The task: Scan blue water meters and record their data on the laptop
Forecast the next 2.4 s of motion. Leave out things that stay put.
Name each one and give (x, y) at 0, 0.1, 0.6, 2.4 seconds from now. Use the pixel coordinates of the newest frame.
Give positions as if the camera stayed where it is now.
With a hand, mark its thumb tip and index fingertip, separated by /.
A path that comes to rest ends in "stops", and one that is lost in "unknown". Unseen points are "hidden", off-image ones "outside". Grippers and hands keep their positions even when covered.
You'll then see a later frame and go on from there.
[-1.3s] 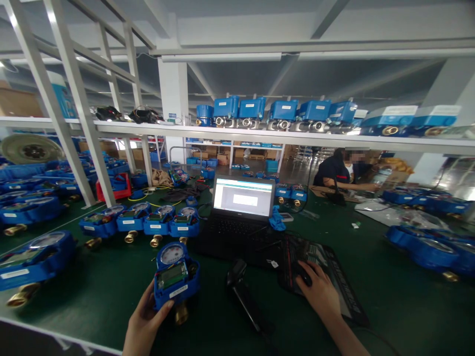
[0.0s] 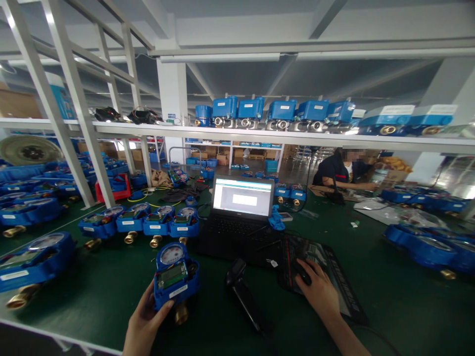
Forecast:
blue water meter: (176, 275) (176, 275) (175, 275) (87, 284)
left hand: (169, 296)/(156, 279) (170, 296)/(157, 279) (168, 296)/(156, 280) (60, 288)/(73, 284)

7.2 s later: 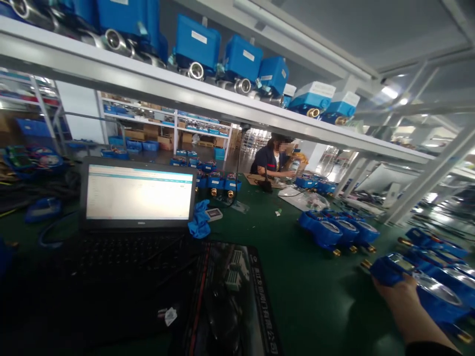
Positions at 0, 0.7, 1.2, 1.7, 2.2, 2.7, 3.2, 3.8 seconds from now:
blue water meter: (392, 270) outside hidden hidden hidden hidden hidden hidden
black computer mouse: (225, 321) (225, 321) (225, 321) (225, 321) (214, 315) (210, 318) stops

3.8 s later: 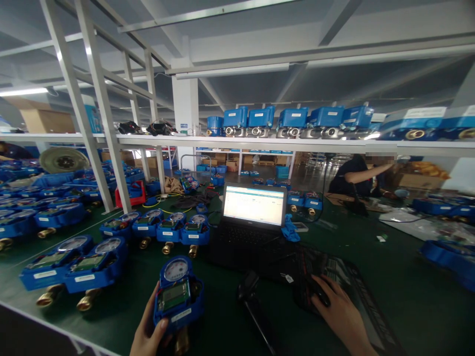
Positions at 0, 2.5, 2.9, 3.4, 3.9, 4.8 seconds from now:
black handheld barcode scanner: (252, 301) (237, 344) (254, 299) stops
black computer mouse: (320, 292) (329, 303) (329, 303) (320, 292) stops
right hand: (315, 292)/(312, 277) outside/(240, 323) (274, 297)/(274, 279) (315, 292)/(313, 276) stops

